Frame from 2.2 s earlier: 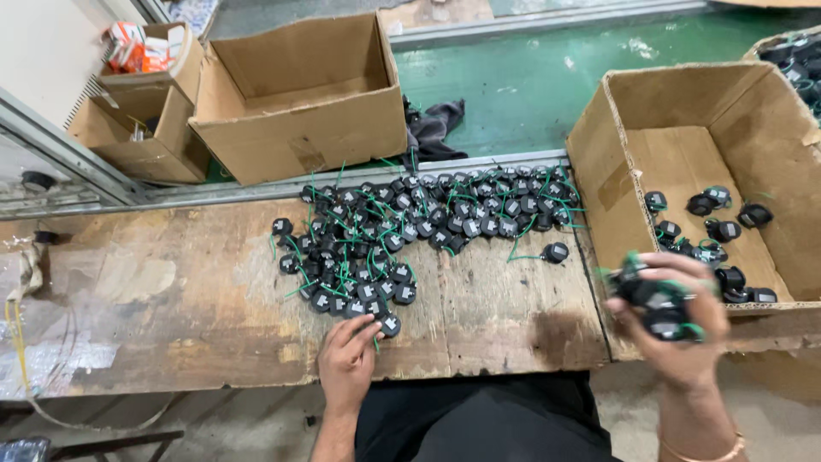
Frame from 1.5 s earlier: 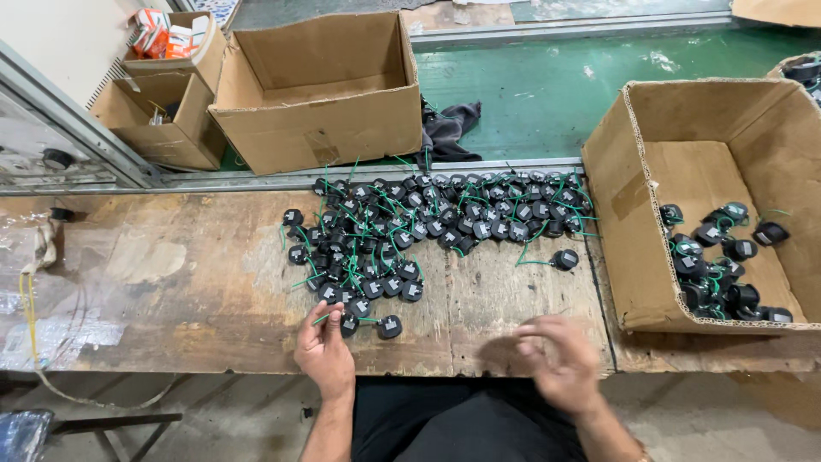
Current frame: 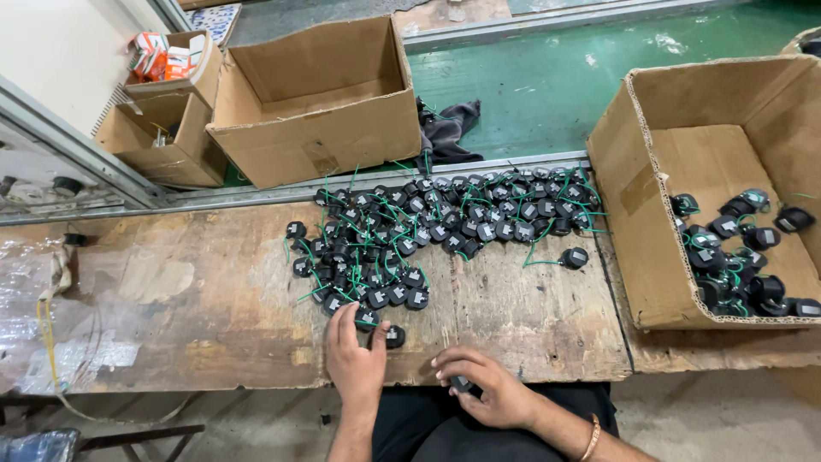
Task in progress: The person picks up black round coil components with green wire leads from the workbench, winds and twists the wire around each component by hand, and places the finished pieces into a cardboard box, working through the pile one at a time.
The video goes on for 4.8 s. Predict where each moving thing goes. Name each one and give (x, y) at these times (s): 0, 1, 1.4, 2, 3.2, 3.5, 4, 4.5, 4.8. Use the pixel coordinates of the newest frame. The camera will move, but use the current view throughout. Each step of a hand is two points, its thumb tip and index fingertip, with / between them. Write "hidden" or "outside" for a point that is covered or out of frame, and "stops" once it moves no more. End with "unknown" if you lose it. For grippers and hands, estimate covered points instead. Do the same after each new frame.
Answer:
black round coil with green wire: (393, 338) (381, 327) (466, 367) (464, 376) (473, 367) (477, 362) hidden hidden hidden
black round coil with green wire: (417, 298) (417, 298) (417, 298) (417, 298) (417, 298) (435, 327) (466, 346) (481, 367) (474, 364)
left hand: (380, 323)/(352, 309) (376, 323)/(372, 313) (455, 348)/(454, 340) (462, 365)/(445, 368) (436, 335)/(414, 301) (443, 337)/(429, 312) (479, 355)/(458, 324) (459, 343)/(460, 332) (467, 370)/(457, 358)
right hand: (456, 392)/(444, 377) (449, 383)/(444, 368) (451, 384)/(447, 341) (452, 386)/(452, 362) (456, 372)/(450, 369) (459, 368)/(453, 363) (464, 367)/(459, 328) (464, 386)/(461, 355) (461, 378)/(464, 362)

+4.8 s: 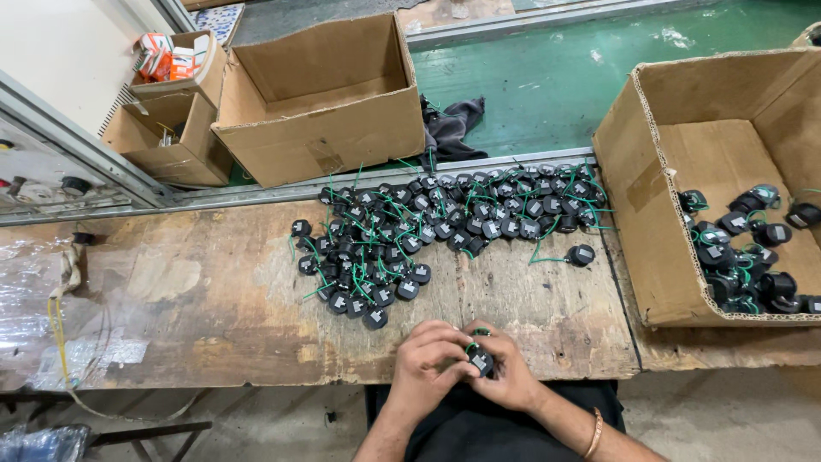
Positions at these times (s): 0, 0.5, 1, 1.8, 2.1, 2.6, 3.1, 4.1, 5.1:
black round coil with green wire: (480, 362) (498, 359) (498, 362) (489, 376) (507, 347) (516, 341) (513, 337) (799, 332) hidden
black round coil with green wire: (375, 317) (375, 317) (403, 341) (463, 368) (481, 342) (496, 331) (491, 328) (776, 292) hidden
black round coil with green wire: (355, 305) (355, 305) (355, 305) (355, 305) (359, 317) (365, 334) (478, 357) (731, 283) hidden
left hand: (472, 368)/(462, 356) (379, 327)/(364, 325) (405, 343)/(394, 327) (443, 350)/(430, 345) (381, 317)/(359, 302) (380, 334)/(370, 316) (468, 343)/(465, 335) (395, 318)/(364, 288) (379, 316)/(376, 306)
right hand: (466, 376)/(469, 359) (460, 372)/(477, 359) (464, 376)/(462, 345) (461, 381)/(457, 353) (480, 365)/(466, 337) (497, 352)/(481, 321) (488, 346)/(475, 322) (709, 299)/(753, 283) (467, 365)/(462, 321)

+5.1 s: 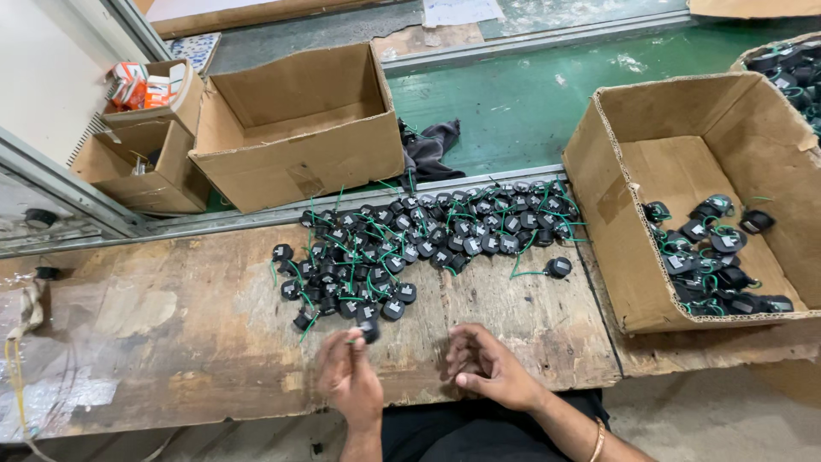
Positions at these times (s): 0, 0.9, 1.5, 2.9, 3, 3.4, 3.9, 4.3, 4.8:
black round coil with green wire: (368, 330) (462, 376) (461, 388) hidden hidden hidden hidden hidden hidden
black round coil with green wire: (367, 312) (367, 312) (370, 315) (462, 373) (453, 386) (454, 378) (449, 392) (454, 392) hidden
black round coil with green wire: hidden hidden hidden (355, 320) (355, 320) (355, 320) (355, 320) (395, 349) (450, 390)
left hand: (365, 339)/(361, 328) (446, 366)/(428, 366) (388, 322)/(369, 310) (450, 375)/(439, 369) (452, 375)/(434, 370) (409, 373)/(396, 355) (442, 385)/(433, 379) (344, 355)/(358, 330) (437, 369)/(439, 361)
right hand: (456, 383)/(448, 338) (451, 383)/(456, 361) (442, 401)/(436, 379) (448, 392)/(443, 365) (444, 400)/(440, 372) (441, 395)/(439, 374) (439, 406)/(438, 382) (443, 398)/(430, 378) (439, 411)/(435, 369)

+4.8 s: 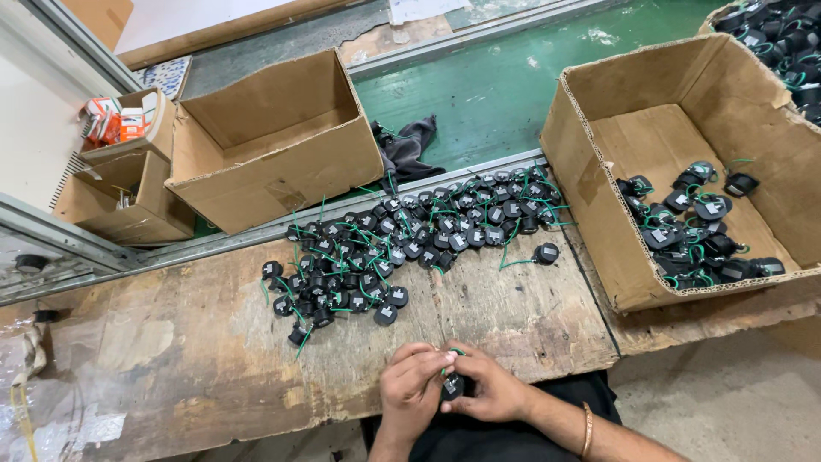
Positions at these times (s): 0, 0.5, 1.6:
black round coil with green wire: (453, 386) (447, 395) (479, 364)
left hand: (439, 366)/(440, 359) (445, 387)/(423, 379) (401, 348)/(389, 330)
right hand: (446, 408)/(438, 367) (438, 413)/(441, 387) (450, 386)/(459, 366)

